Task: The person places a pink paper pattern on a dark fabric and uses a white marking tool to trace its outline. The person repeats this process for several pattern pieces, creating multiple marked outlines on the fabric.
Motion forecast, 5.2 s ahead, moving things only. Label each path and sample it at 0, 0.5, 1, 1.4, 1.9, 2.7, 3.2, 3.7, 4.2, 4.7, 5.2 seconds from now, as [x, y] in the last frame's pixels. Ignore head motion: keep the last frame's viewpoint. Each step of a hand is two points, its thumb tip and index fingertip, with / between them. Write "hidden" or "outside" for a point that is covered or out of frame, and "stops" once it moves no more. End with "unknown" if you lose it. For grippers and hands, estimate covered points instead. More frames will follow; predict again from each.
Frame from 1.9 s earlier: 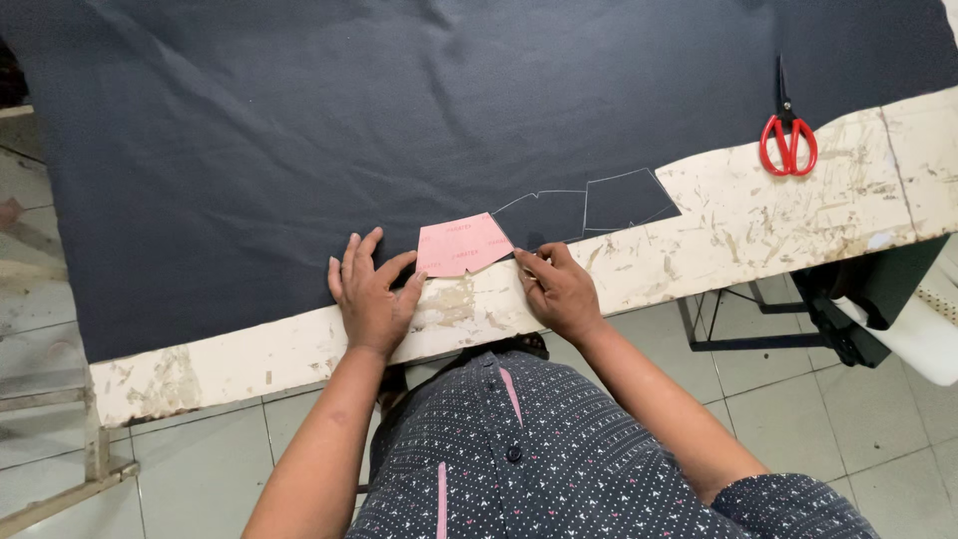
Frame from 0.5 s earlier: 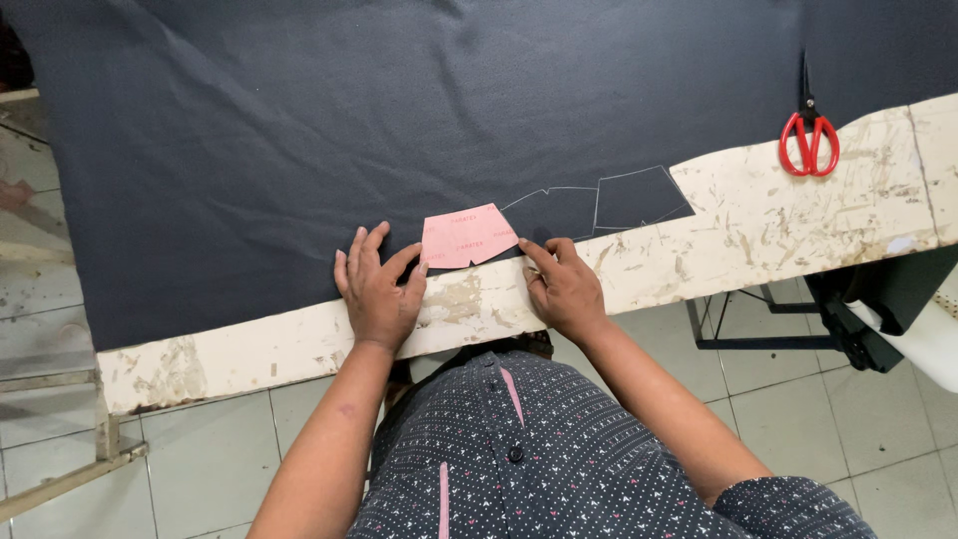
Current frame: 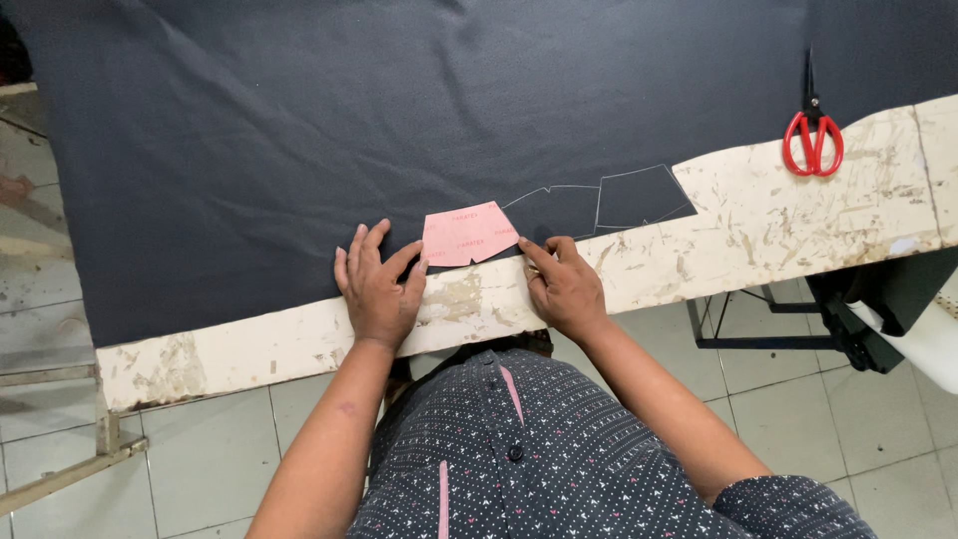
thin marking pen: [534, 265] [534, 264] [535, 262] [545, 258] [497, 204] [437, 201] [445, 198] [518, 192] [549, 229] [510, 252] [491, 252]
left hand: [425, 263]/[422, 252] [426, 263]/[423, 252] [434, 267]/[449, 255] [502, 287]/[489, 249] [508, 295]/[494, 254] [512, 300]/[494, 261] [511, 298]/[498, 253] [506, 303]/[497, 249] [498, 296]/[495, 249] [466, 208]/[481, 218] [465, 200]/[483, 216]
right hand: [529, 269]/[522, 242] [529, 269]/[522, 241] [528, 267]/[522, 240] [535, 268]/[531, 243] [491, 204]/[489, 203] [427, 210]/[437, 208] [436, 200]/[444, 198] [509, 189]/[514, 185] [539, 230]/[540, 227] [506, 253]/[509, 248] [484, 254]/[489, 250]

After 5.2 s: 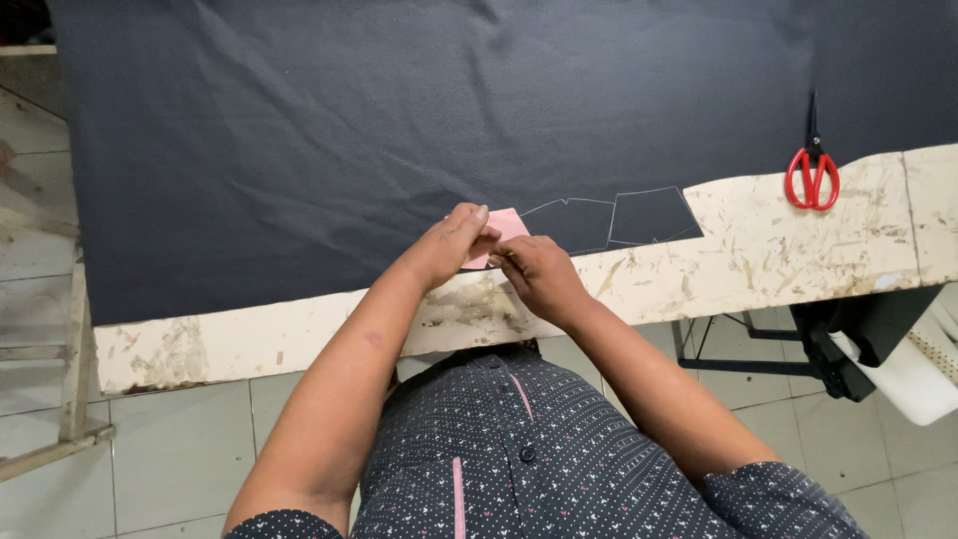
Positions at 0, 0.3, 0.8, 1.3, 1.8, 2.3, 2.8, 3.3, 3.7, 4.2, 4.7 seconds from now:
pink paper pattern: [488, 237] [488, 238] [490, 235] [490, 235] [463, 232] [385, 251] [391, 250] [391, 247] [402, 248] [406, 251] [410, 253]
thin marking pen: [500, 258] [498, 261] [484, 266] [517, 261] [548, 257] [560, 257] [550, 257] [545, 258] [467, 261] [457, 281] [462, 281]
left hand: [478, 205]/[492, 222] [481, 202]/[495, 223] [482, 198]/[498, 218] [486, 249]/[479, 217] [443, 239]/[447, 221] [374, 282]/[369, 245] [375, 280]/[358, 239] [365, 284]/[360, 242] [377, 282]/[367, 242] [368, 282]/[370, 249] [370, 281]/[374, 248]
right hand: [493, 260]/[498, 256] [493, 266]/[499, 263] [481, 272]/[480, 261] [496, 259]/[496, 260] [544, 260]/[548, 248] [554, 260]/[558, 249] [547, 261]/[550, 250] [546, 261]/[547, 252] [452, 287]/[444, 260] [456, 286]/[448, 263] [465, 285]/[453, 261]

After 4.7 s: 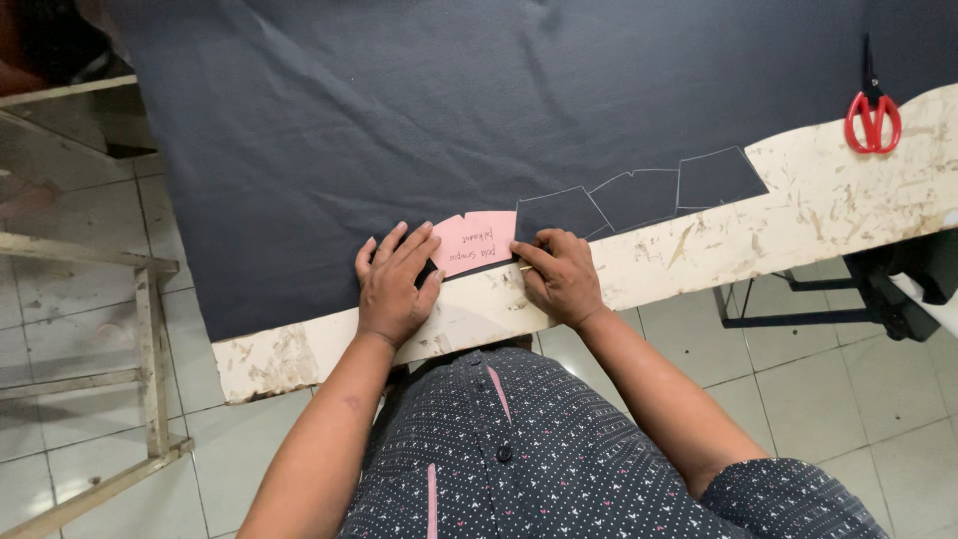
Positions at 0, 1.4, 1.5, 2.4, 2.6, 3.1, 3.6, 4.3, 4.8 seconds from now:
thin marking pen: [525, 265] [526, 266] [526, 267] [451, 258] [449, 266] [427, 229] [462, 212] [488, 202] [538, 203]
left hand: [439, 274]/[439, 242] [443, 276]/[438, 247] [443, 278]/[446, 255] [510, 301]/[509, 289] [509, 296]/[515, 285] [511, 279]/[508, 267] [502, 287]/[503, 258] stops
right hand: [529, 268]/[515, 246] [527, 270]/[515, 250] [527, 270]/[515, 250] [443, 261]/[451, 260] [444, 267]/[453, 263] [423, 234]/[427, 228] [455, 216]/[459, 211] [482, 207]/[484, 205] [528, 203]/[532, 200]

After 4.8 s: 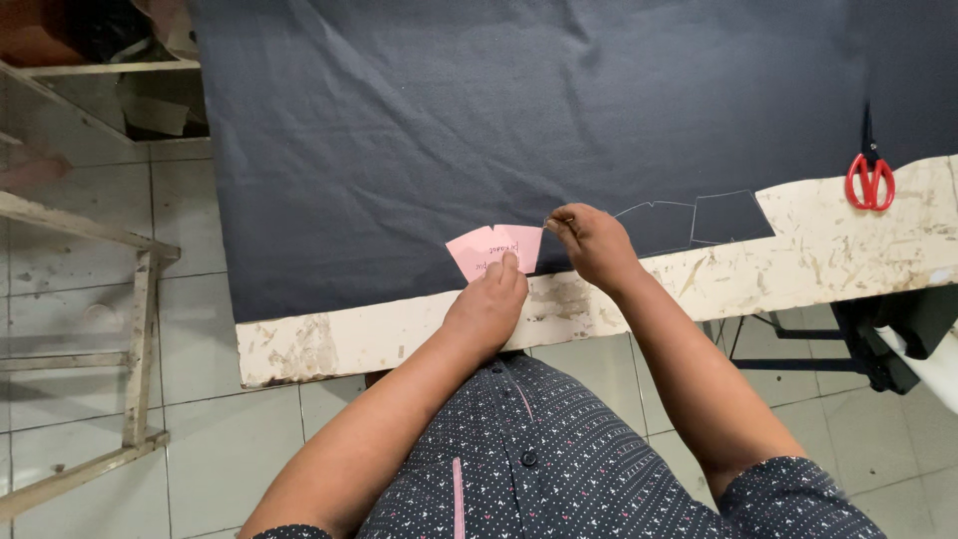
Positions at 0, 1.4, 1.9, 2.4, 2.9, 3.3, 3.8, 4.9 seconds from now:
pink paper pattern: [495, 252] [501, 250] [495, 252] [423, 245] [408, 260] stops
thin marking pen: [558, 223] [491, 282] [553, 263] [546, 278] [487, 280] [484, 276] [497, 269] [498, 271]
left hand: [510, 301]/[517, 274] [498, 230]/[510, 255] [480, 287]/[468, 225] [397, 274]/[407, 262] [369, 302]/[353, 276] [367, 306]/[361, 287] [366, 299]/[362, 286] [369, 293]/[364, 283]
right hand: [550, 222]/[553, 220] [486, 292]/[482, 281] [550, 271]/[546, 254] [538, 283]/[535, 256] [475, 296]/[466, 259] [476, 304]/[469, 257] [475, 316]/[465, 272] [476, 314]/[468, 272]

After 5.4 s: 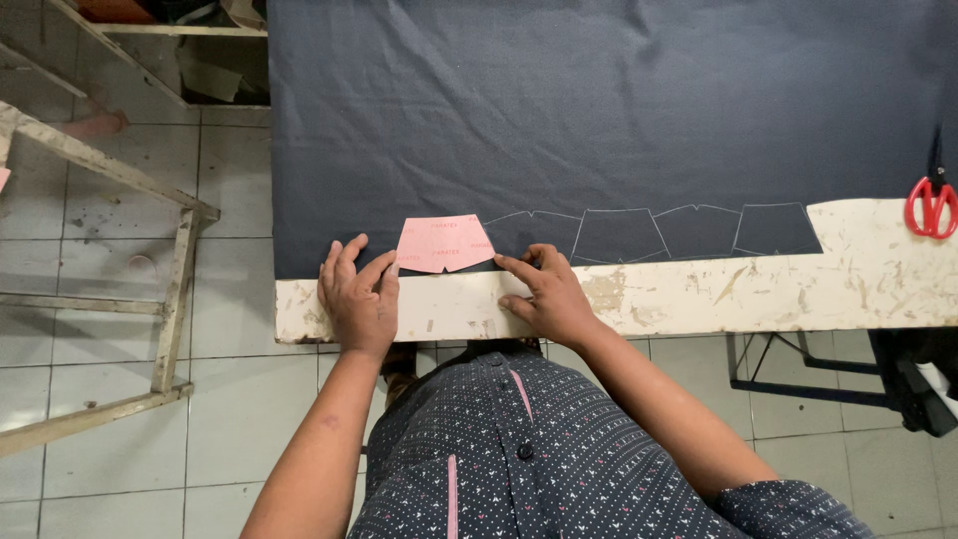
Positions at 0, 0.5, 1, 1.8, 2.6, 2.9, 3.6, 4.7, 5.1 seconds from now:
thin marking pen: [530, 260] [530, 261] [526, 221] [408, 225] [428, 205] [494, 203] [520, 254] [472, 265] [463, 264]
left hand: [398, 268]/[396, 259] [396, 269]/[393, 259] [475, 291]/[473, 254] [474, 284]/[480, 245] [478, 286]/[478, 258] [482, 289]/[480, 254] [475, 267]/[474, 258] [455, 205]/[469, 236] [449, 193]/[469, 235]
right hand: [501, 303]/[497, 259] [501, 302]/[498, 259] [515, 224]/[511, 222] [397, 238]/[403, 233] [422, 204]/[425, 200] [490, 201]/[495, 196] [522, 256]/[527, 250] [470, 271]/[468, 264] [462, 270]/[463, 264]

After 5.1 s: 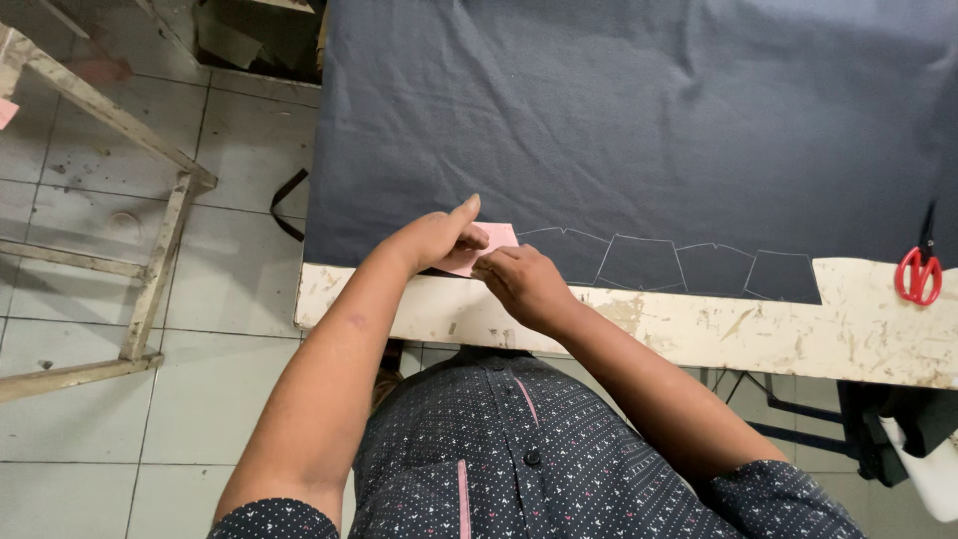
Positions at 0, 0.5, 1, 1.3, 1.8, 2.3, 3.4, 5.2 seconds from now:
pink paper pattern: [474, 250] [480, 251] [491, 262] [492, 258] [414, 207] [387, 240] [393, 251] [373, 233]
thin marking pen: [482, 269] [447, 267] [478, 289] [543, 293] [535, 282] [446, 279] [460, 279] hidden
left hand: [477, 198]/[487, 241] [481, 200]/[490, 247] [494, 218]/[500, 260] [473, 281]/[484, 250] [387, 237]/[404, 222] [338, 270]/[325, 231] [348, 269]/[342, 228] [370, 250]/[356, 206]
right hand: [480, 276]/[481, 269] [454, 279]/[448, 266] [472, 294]/[475, 287] [554, 287]/[547, 294] [527, 287]/[534, 268] [437, 292]/[436, 259] [440, 297]/[439, 267] [553, 308]/[551, 295]

